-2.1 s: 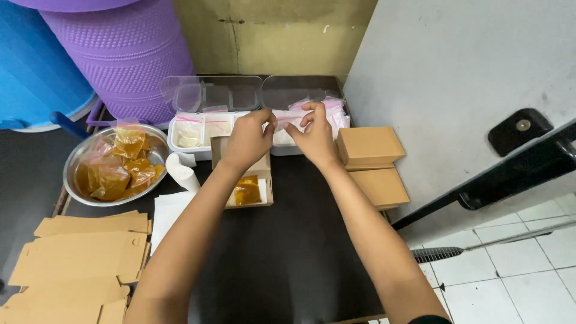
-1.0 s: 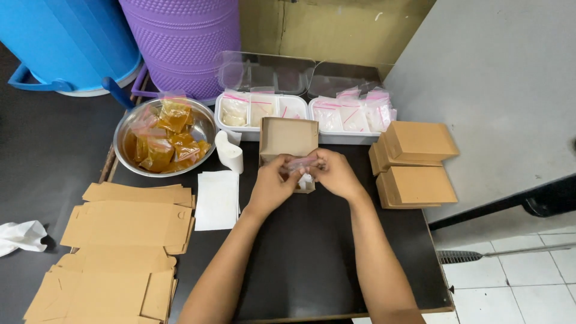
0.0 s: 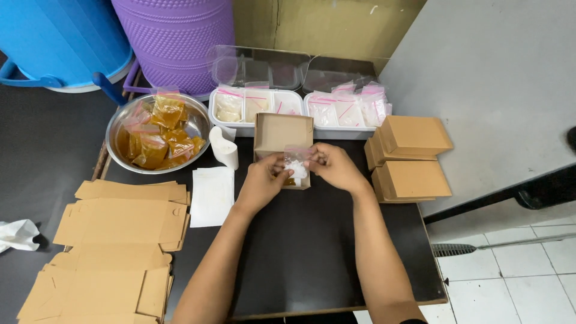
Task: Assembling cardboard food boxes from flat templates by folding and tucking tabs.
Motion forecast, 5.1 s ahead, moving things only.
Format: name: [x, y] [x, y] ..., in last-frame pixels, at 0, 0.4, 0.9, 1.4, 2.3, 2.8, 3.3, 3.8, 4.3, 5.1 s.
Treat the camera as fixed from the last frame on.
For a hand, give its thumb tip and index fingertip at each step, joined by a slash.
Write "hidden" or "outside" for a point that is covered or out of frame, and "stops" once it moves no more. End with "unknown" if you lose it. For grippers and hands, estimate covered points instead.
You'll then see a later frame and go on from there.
folded brown cardboard food box: [282, 149] [282, 149] [285, 152] [287, 154] [302, 170] [296, 168] [292, 168] [325, 172] stops
left hand: [291, 172]/[289, 156] [286, 174]/[285, 155] [270, 151]/[259, 137] [270, 151]/[252, 139] [313, 204]/[299, 163] [308, 194]/[297, 158] [300, 200]/[251, 150] [296, 191]/[288, 164] [299, 192]/[287, 163] [293, 193]/[288, 168]
right hand: [307, 168]/[306, 156] [302, 171]/[300, 167] [324, 139]/[322, 142] [312, 153]/[316, 133] [326, 187]/[327, 162] [314, 189]/[314, 175] [303, 202]/[313, 176] [312, 188]/[313, 171] [308, 190]/[311, 173] [302, 191]/[305, 172]

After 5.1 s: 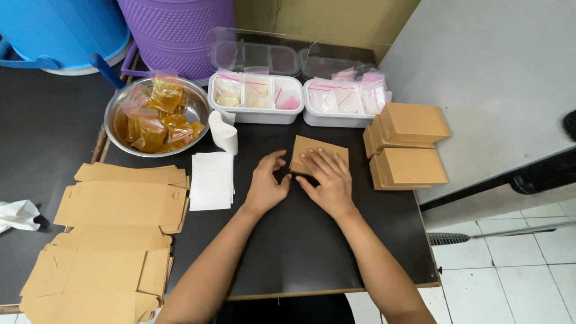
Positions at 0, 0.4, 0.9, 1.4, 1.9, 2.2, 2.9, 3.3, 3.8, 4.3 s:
folded brown cardboard food box: [319, 157] [315, 156] [309, 158] [307, 157] [321, 162] [378, 169] [423, 158] [429, 162] stops
left hand: [290, 177]/[285, 152] [296, 172]/[300, 160] [299, 171]/[286, 157] [292, 168]/[287, 163] [311, 187]/[294, 149] [369, 197]/[351, 158] [407, 189]/[407, 160] [408, 190]/[408, 159] [297, 226]/[294, 199] [145, 318]/[121, 306]
right hand: [298, 175]/[302, 156] [323, 163]/[327, 149] [312, 166]/[338, 141] [316, 174]/[340, 141] [337, 184]/[362, 160] [413, 198]/[437, 177] [445, 178]/[474, 172] [445, 187]/[461, 181] [304, 223]/[304, 221] [148, 313]/[135, 291]

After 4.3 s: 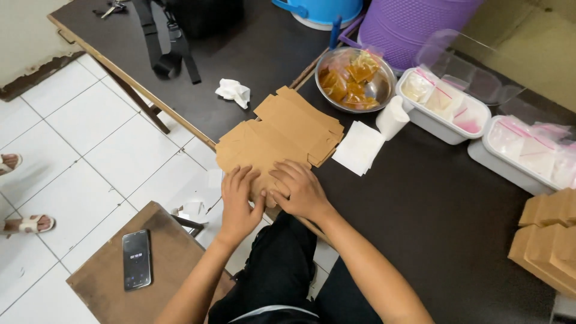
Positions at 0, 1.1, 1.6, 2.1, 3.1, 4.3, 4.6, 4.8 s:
flat cardboard box template: [275, 146] [265, 143] [362, 186] [438, 232] [423, 224] [410, 204] [403, 200] [401, 204]
white paper sheet: [358, 148] [358, 148] [358, 148] [358, 148] [391, 159] [357, 137] stops
left hand: [265, 192]/[258, 174] [263, 183]/[255, 169] [283, 187]/[280, 167] [432, 260]/[439, 205] [393, 161]/[390, 137] [416, 150]/[396, 127] [414, 146]/[413, 144] [415, 150]/[415, 146]
right hand: [269, 190]/[270, 171] [282, 167]/[281, 168] [500, 207]/[472, 201] [568, 209]/[544, 213] [489, 210]/[511, 197] [471, 194]/[479, 185] [472, 193]/[483, 184] [463, 182]/[477, 171]

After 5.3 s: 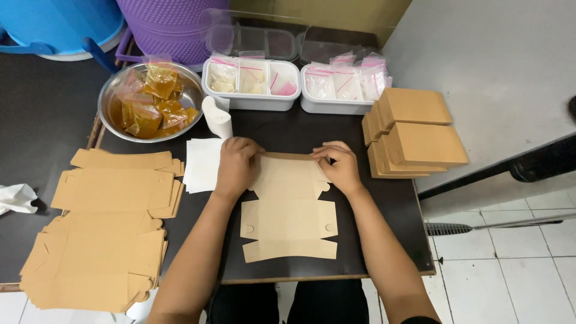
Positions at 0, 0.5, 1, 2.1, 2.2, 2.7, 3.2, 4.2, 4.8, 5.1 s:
flat cardboard box template: [289, 200] [293, 203] [288, 202] [288, 203] [289, 204] [287, 203] [288, 203] [290, 192] [288, 187] [291, 191]
left hand: [254, 155]/[263, 152] [293, 186]/[282, 161] [284, 179]/[282, 157] [286, 172]/[270, 154] [284, 173]/[264, 154] [286, 173]/[281, 155] [282, 173]/[259, 153] [302, 210]/[302, 189] [306, 210]/[295, 206] [302, 182]/[297, 173]
right hand: [320, 158]/[312, 155] [299, 176]/[300, 160] [286, 176]/[284, 157] [291, 172]/[291, 154] [291, 173]/[298, 154] [289, 174]/[285, 154] [298, 172]/[309, 151] [306, 148]/[302, 142] [302, 185]/[302, 178] [289, 191]/[301, 181]

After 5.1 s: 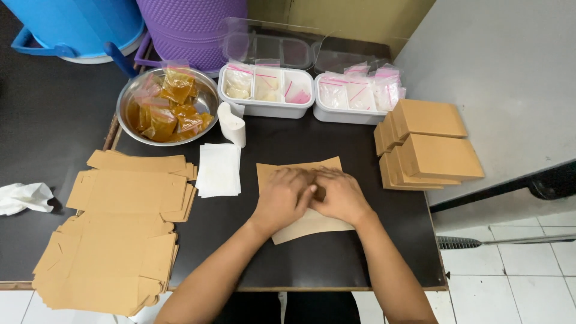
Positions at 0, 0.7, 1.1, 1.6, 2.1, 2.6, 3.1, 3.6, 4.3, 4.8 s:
left hand: [317, 189]/[311, 181] [294, 187]/[294, 165] [295, 186]/[286, 163] [299, 185]/[295, 164] [293, 183]/[279, 162] [294, 183]/[289, 164] [288, 181]/[270, 161] [301, 214]/[301, 167] [290, 187]/[284, 157] [283, 151]/[274, 147]
right hand: [303, 198]/[314, 188] [295, 190]/[297, 167] [297, 189]/[306, 163] [300, 185]/[297, 165] [306, 189]/[312, 164] [297, 186]/[296, 165] [314, 184]/[327, 164] [341, 162]/[343, 141] [327, 211]/[331, 155] [335, 186]/[331, 147]

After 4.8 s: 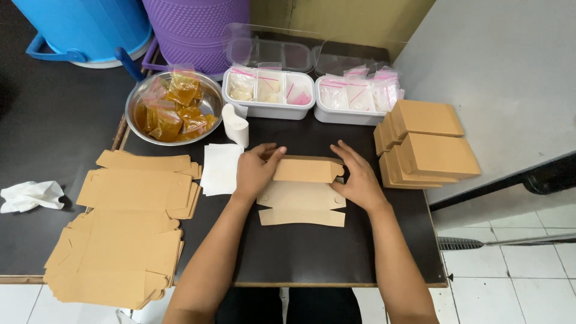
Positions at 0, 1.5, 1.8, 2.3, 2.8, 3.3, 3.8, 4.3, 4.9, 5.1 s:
flat cardboard box template: [302, 189] [299, 176] [300, 194] [304, 208] [310, 211] [314, 232] [306, 232] [303, 236] [301, 238] [305, 229]
left hand: [285, 149]/[276, 146] [312, 207]/[313, 206] [283, 173]/[276, 155] [286, 195]/[280, 179] [298, 182]/[298, 177] [300, 196]/[304, 195] [297, 195]/[299, 198] [299, 199]/[300, 202] [300, 203]/[300, 212] [292, 195]/[293, 203]
right hand: [335, 183]/[331, 145] [314, 208]/[315, 199] [315, 189]/[312, 179] [310, 197]/[312, 160] [323, 190]/[324, 186] [309, 198]/[309, 202] [320, 197]/[321, 203] [318, 198]/[319, 202] [316, 197]/[320, 203] [323, 190]/[325, 197]

